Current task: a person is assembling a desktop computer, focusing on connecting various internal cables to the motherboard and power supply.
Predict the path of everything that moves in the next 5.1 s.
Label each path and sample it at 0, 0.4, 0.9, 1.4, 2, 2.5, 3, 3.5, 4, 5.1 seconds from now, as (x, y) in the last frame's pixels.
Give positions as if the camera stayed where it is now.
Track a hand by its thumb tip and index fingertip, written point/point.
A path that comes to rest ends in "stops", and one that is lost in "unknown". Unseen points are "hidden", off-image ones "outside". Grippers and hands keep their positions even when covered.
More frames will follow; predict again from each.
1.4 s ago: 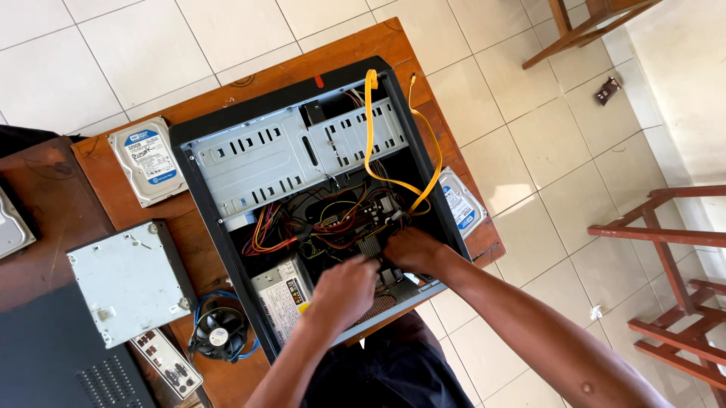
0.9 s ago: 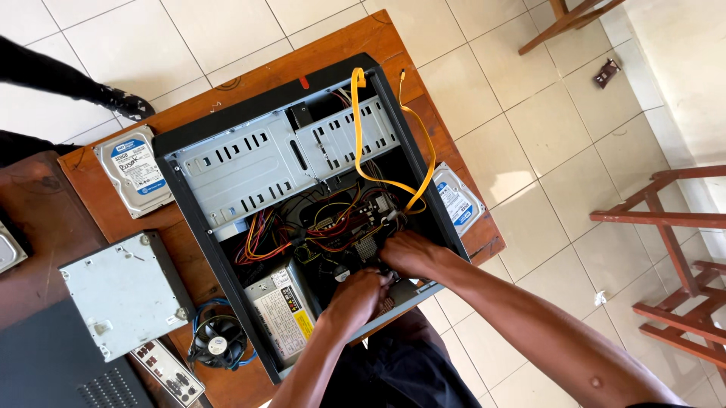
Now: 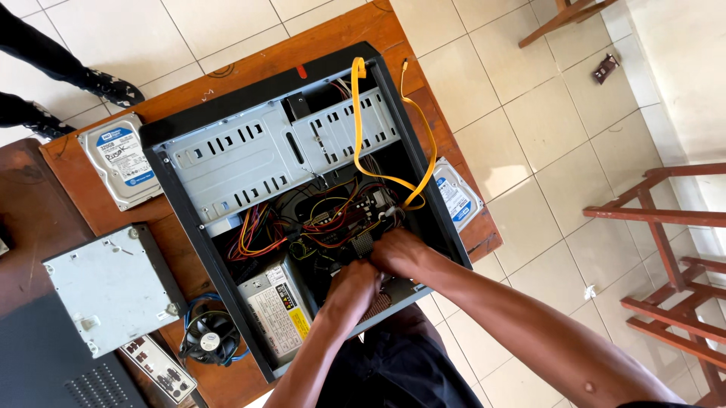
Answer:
multicolored power cable bundle with white connector: (329, 215) (329, 215) (329, 215) (329, 215) (329, 215) (334, 205) (310, 206) (288, 207) (294, 246) (315, 243)
left hand: (374, 283)/(379, 299) (374, 279)/(372, 284) (374, 272)/(371, 275) (374, 270)/(371, 273) (347, 266)/(358, 266) (327, 237)/(328, 232) (276, 215)/(285, 213) (241, 212)/(250, 206) (262, 260)/(267, 247) (316, 265)/(313, 253)
right hand: (379, 260)/(388, 264) (400, 269)/(395, 267) (394, 268)/(391, 266) (383, 261)/(386, 267) (388, 255)/(380, 255) (379, 239)/(372, 236) (372, 225)/(362, 221) (370, 213)/(366, 197) (330, 235)/(325, 222) (365, 204)/(346, 174)

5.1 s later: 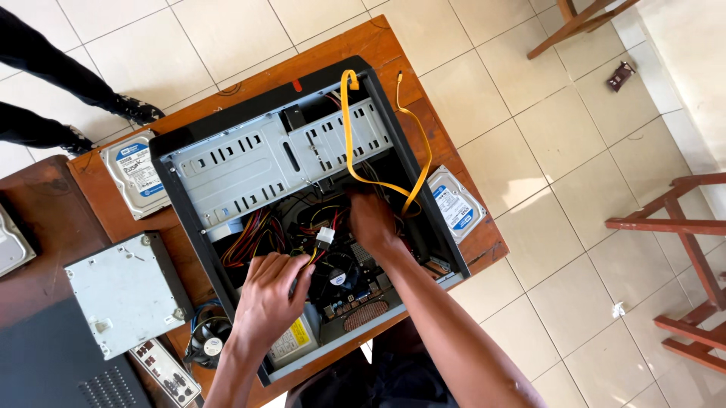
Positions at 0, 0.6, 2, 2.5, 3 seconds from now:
multicolored power cable bundle with white connector: (314, 250) (314, 250) (308, 252) (304, 244) (298, 223)
small black expansion card: hidden hidden (372, 188) (369, 208) (405, 256)
left hand: (312, 270)/(309, 259) (310, 268)/(305, 258) (302, 265)/(299, 262) (296, 261)/(297, 257) (289, 242)/(297, 225)
right hand: (365, 213)/(347, 184) (377, 216)/(378, 227) (384, 195)/(379, 185) (372, 215)/(373, 210) (428, 287)/(427, 283)

